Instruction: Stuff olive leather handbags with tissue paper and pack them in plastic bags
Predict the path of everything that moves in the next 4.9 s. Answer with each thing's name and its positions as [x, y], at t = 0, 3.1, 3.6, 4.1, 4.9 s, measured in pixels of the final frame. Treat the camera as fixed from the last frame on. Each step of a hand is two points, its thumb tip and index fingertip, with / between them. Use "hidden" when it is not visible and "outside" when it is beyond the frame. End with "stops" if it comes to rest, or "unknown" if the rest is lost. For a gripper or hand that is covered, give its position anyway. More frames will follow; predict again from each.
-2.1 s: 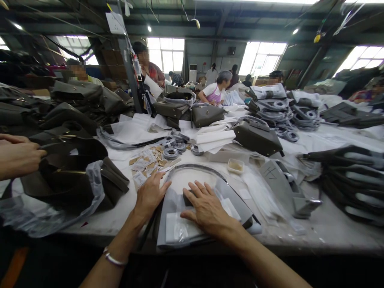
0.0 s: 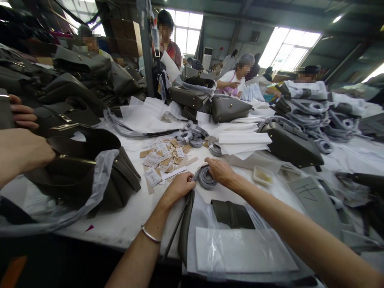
white paper strip: hidden [214, 154] [215, 155] [220, 158] [223, 159]
right hand: [212, 169]/[208, 164] [211, 170]/[208, 161] [213, 166]/[212, 161] [221, 163]/[219, 163] [218, 163]/[218, 163]

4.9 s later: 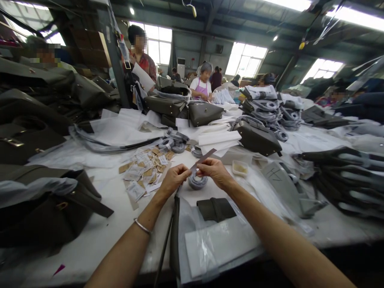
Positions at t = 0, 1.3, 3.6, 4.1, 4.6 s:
white paper strip: [202, 160] [191, 167] hidden hidden hidden
olive handbag with plastic wrap and tissue: [215, 228] [210, 213] [239, 216] [239, 216] [233, 220]
left hand: [192, 171]/[188, 176] [190, 167]/[191, 168] unknown
right hand: [197, 165]/[199, 165] [194, 169]/[195, 167] [203, 190]/[200, 177] [205, 192]/[207, 187] [205, 197]/[207, 190]

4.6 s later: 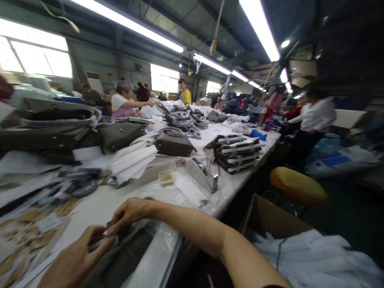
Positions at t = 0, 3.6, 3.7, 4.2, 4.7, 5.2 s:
coiled strap in grey wrap: hidden [110, 223] [110, 226] [91, 241] [87, 250] [111, 226]
olive handbag with plastic wrap and tissue: [132, 254] [145, 279] [150, 274] [149, 282] [151, 279] [156, 266]
right hand: [111, 244]/[119, 231] [213, 179]/[215, 183] [192, 187]/[193, 186] [86, 248]/[101, 250] [98, 233]/[116, 222] [106, 218]/[106, 215]

